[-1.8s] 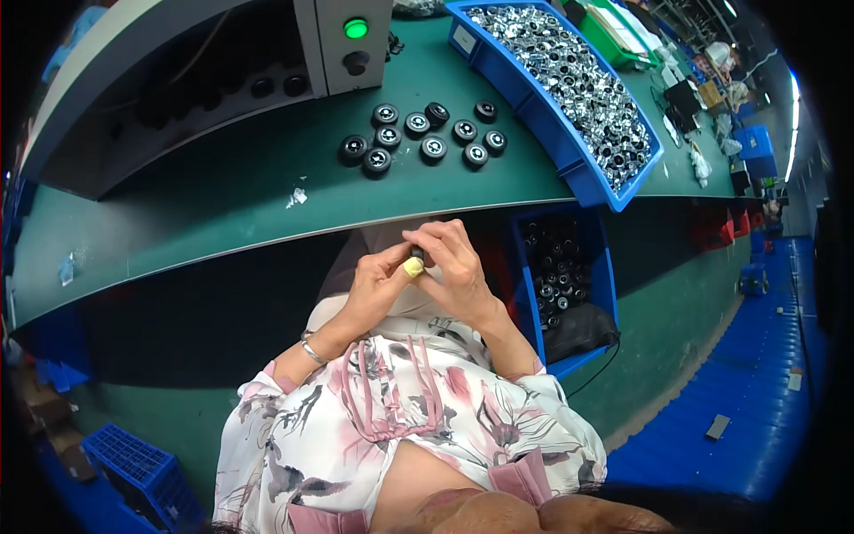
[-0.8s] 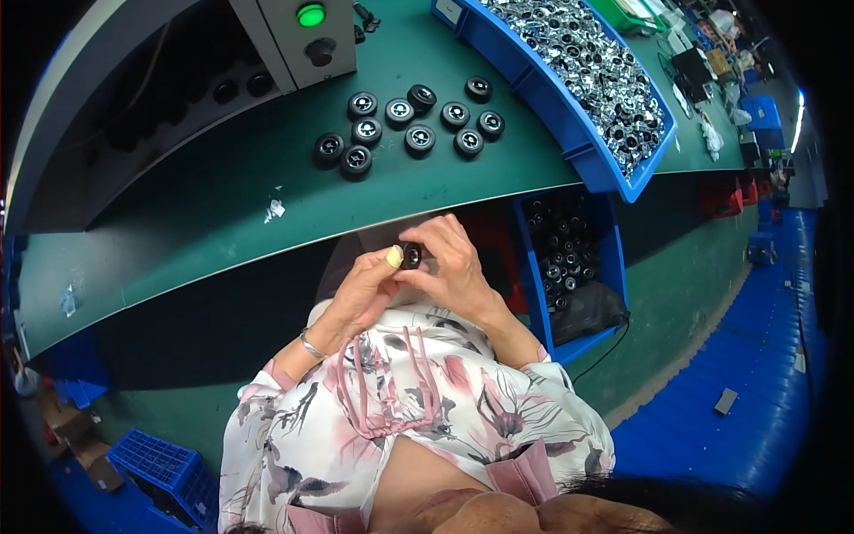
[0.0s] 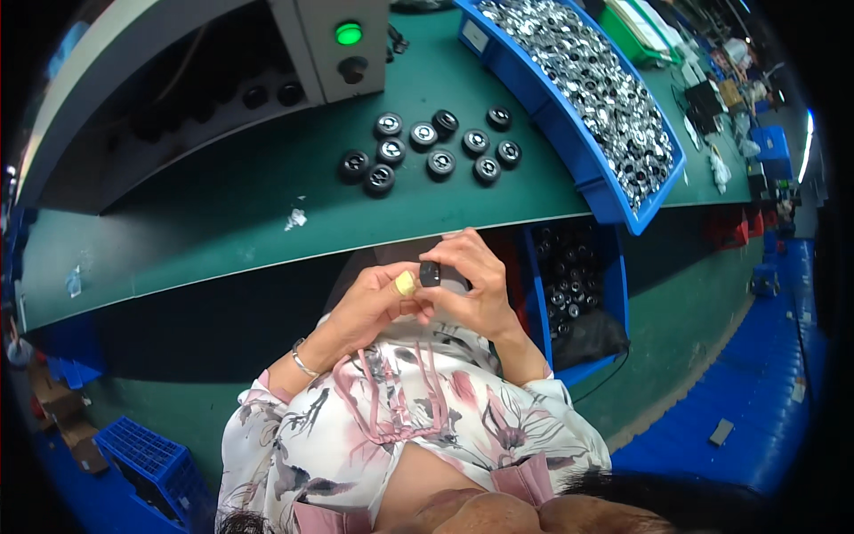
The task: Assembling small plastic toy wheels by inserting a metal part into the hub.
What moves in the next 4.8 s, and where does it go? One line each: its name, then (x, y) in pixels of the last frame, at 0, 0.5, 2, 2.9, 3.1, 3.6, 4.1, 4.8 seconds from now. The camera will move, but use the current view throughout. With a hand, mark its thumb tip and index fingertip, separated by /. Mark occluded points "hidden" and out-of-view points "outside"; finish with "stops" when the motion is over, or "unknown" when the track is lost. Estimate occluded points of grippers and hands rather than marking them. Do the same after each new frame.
black toy wheel with chrome hub: (428, 274) (235, 133) (249, 102) stops
black toy wheel with chrome hub: (444, 123) (444, 123) (464, 121) stops
black toy wheel with chrome hub: (423, 136) (423, 136) (423, 136) (404, 241) (406, 246) (410, 248) (411, 248) (410, 262)
left hand: (414, 272)/(433, 281) (249, 138)/(236, 126) (344, 261)/(343, 243) (393, 242)/(419, 228) (391, 248)/(417, 236) (401, 249)/(424, 242) (396, 244)/(421, 239) (399, 259)/(411, 250)
right hand: (422, 288)/(427, 257) (393, 225)/(388, 187) (455, 128)/(455, 111) (407, 262)/(403, 220) (410, 266)/(408, 227) (411, 268)/(408, 229) (412, 267)/(412, 229) (417, 254)/(417, 250)

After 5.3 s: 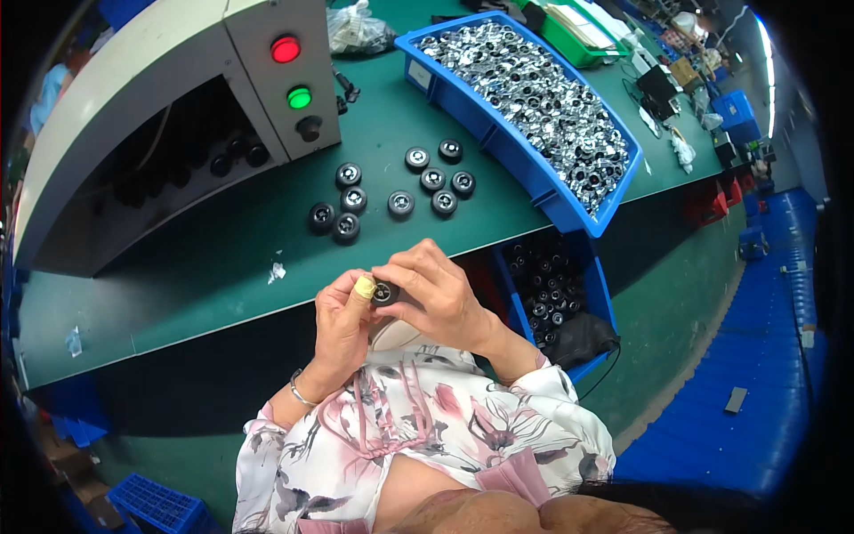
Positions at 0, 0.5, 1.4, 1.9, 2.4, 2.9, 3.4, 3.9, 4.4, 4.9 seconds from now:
black toy wheel with chrome hub: (416, 159) (416, 159) (416, 159) (416, 159) (416, 159) (414, 155) (530, 253) (550, 275) (537, 281) (535, 281)
black toy wheel with chrome hub: (383, 292) (473, 199) hidden hidden hidden hidden hidden hidden hidden hidden
black toy wheel with chrome hub: (432, 180) (432, 180) (432, 180) (447, 195) hidden hidden hidden hidden hidden hidden
left hand: (363, 274)/(379, 285) (408, 260)/(420, 246) (390, 272)/(395, 268) (384, 270)/(390, 265) (384, 271)/(389, 269) (392, 285)/(399, 280) (408, 296)/(413, 290) (425, 315)/(430, 312) (423, 320)/(428, 316) (424, 322)/(430, 318)
right hand: (385, 308)/(380, 268) (467, 214)/(482, 185) (414, 212)/(431, 165) (430, 213)/(450, 192) (541, 288)/(554, 281) (420, 164)/(423, 137) (517, 258)/(533, 242) (548, 276)/(547, 264) (559, 282)/(530, 267) (559, 276)/(529, 269)

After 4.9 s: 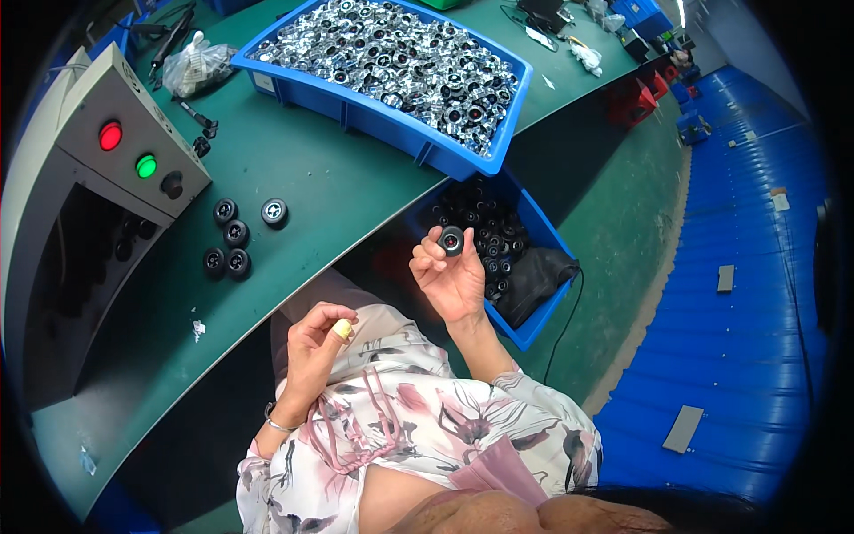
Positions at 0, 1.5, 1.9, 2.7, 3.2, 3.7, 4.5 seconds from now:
black toy wheel with chrome hub: (450, 242) (377, 286) (379, 289) (382, 280) (379, 282) (390, 284) hidden
left hand: (349, 325)/(355, 317) (362, 283)/(382, 276) (357, 280)/(379, 276) (371, 281)/(385, 275) (372, 288)/(381, 276) (388, 293)/(384, 273) (344, 309)/(354, 293)
right hand: (476, 228)/(439, 232) (369, 302)/(369, 271) (371, 302)/(370, 273) (389, 279)/(383, 267) (389, 276)/(383, 271) (398, 272)/(392, 273) (282, 235)/(275, 209)

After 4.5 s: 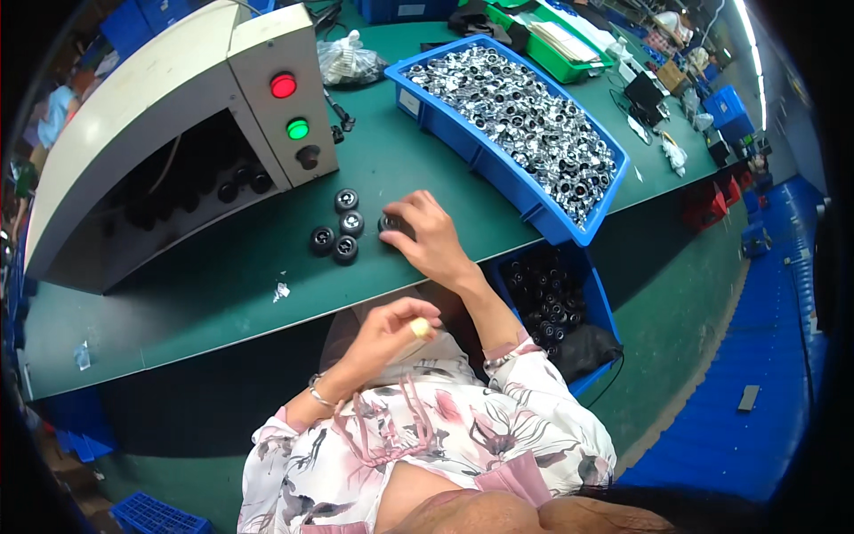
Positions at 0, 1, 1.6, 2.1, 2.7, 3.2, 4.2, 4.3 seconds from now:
black toy wheel with chrome hub: (391, 224) (399, 318) (409, 321) (414, 322) (416, 323) (429, 328) stops
left hand: (425, 320)/(435, 309) (382, 309)/(401, 307) (389, 311)/(412, 314) (407, 331)/(413, 320) (410, 328)/(412, 316) (428, 340)/(425, 313) (425, 333)/(430, 320) (427, 334)/(431, 321)
right hand: (390, 238)/(392, 213) (393, 335)/(395, 300) (405, 336)/(405, 307) (423, 317)/(417, 315) (429, 318)/(421, 313) (432, 320)/(429, 323) (424, 343)/(422, 311) (425, 343)/(423, 311)

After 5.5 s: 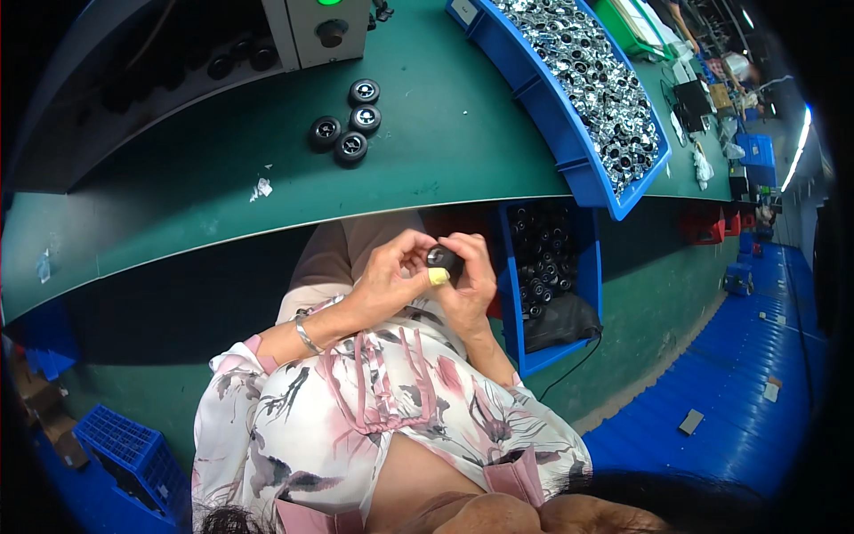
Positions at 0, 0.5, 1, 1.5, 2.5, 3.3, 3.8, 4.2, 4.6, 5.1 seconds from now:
black toy wheel with chrome hub: (350, 148) (350, 148) (360, 179) (413, 183) (445, 131) stops
black toy wheel with chrome hub: (364, 119) (364, 119) (364, 119) (364, 119) (370, 127) (392, 172) (395, 131) (395, 128) (395, 124) (395, 120)
black toy wheel with chrome hub: (363, 93) (363, 93) (363, 93) (363, 93) (363, 93) (363, 93) (363, 93) (359, 101) (354, 155) (359, 176)
left hand: (436, 274)/(430, 250) (419, 260)/(421, 234) (345, 212)/(354, 198) (398, 175)/(416, 173) (338, 166)/(332, 119) (377, 169)/(396, 161) (320, 157)/(310, 109) (314, 139)/(312, 102) (345, 157)/(367, 157) (344, 167)/(373, 167)
right hand: (432, 268)/(445, 241) (424, 197)/(431, 167) (362, 201)/(363, 156) (400, 208)/(415, 164) (376, 145)/(376, 108) (381, 199)/(389, 151) (389, 150)/(396, 107) (355, 119)/(357, 85) (355, 185)/(357, 138) (358, 194)/(354, 151)

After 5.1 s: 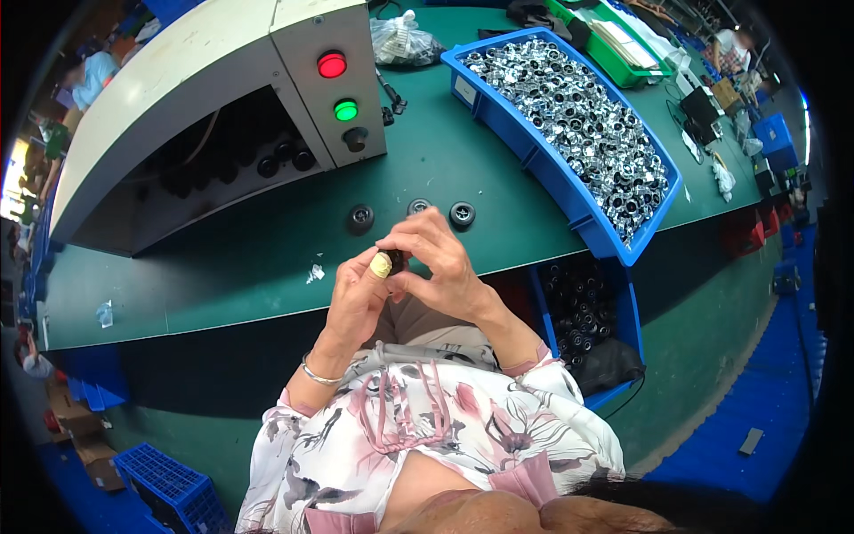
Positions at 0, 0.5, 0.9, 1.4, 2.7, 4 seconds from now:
black toy wheel with chrome hub: (392, 262) (392, 256) (394, 262) (401, 265) (405, 276) (418, 276)
left hand: (379, 255)/(405, 251) (379, 253)/(408, 252) (388, 264)/(405, 255) (382, 262)/(402, 262) (389, 268)/(400, 282) (423, 285)/(408, 263)
right hand: (395, 274)/(387, 242) (399, 273)/(393, 240) (400, 280)/(391, 244) (407, 255)/(400, 254) (396, 301)/(399, 258) (419, 288)/(411, 261)

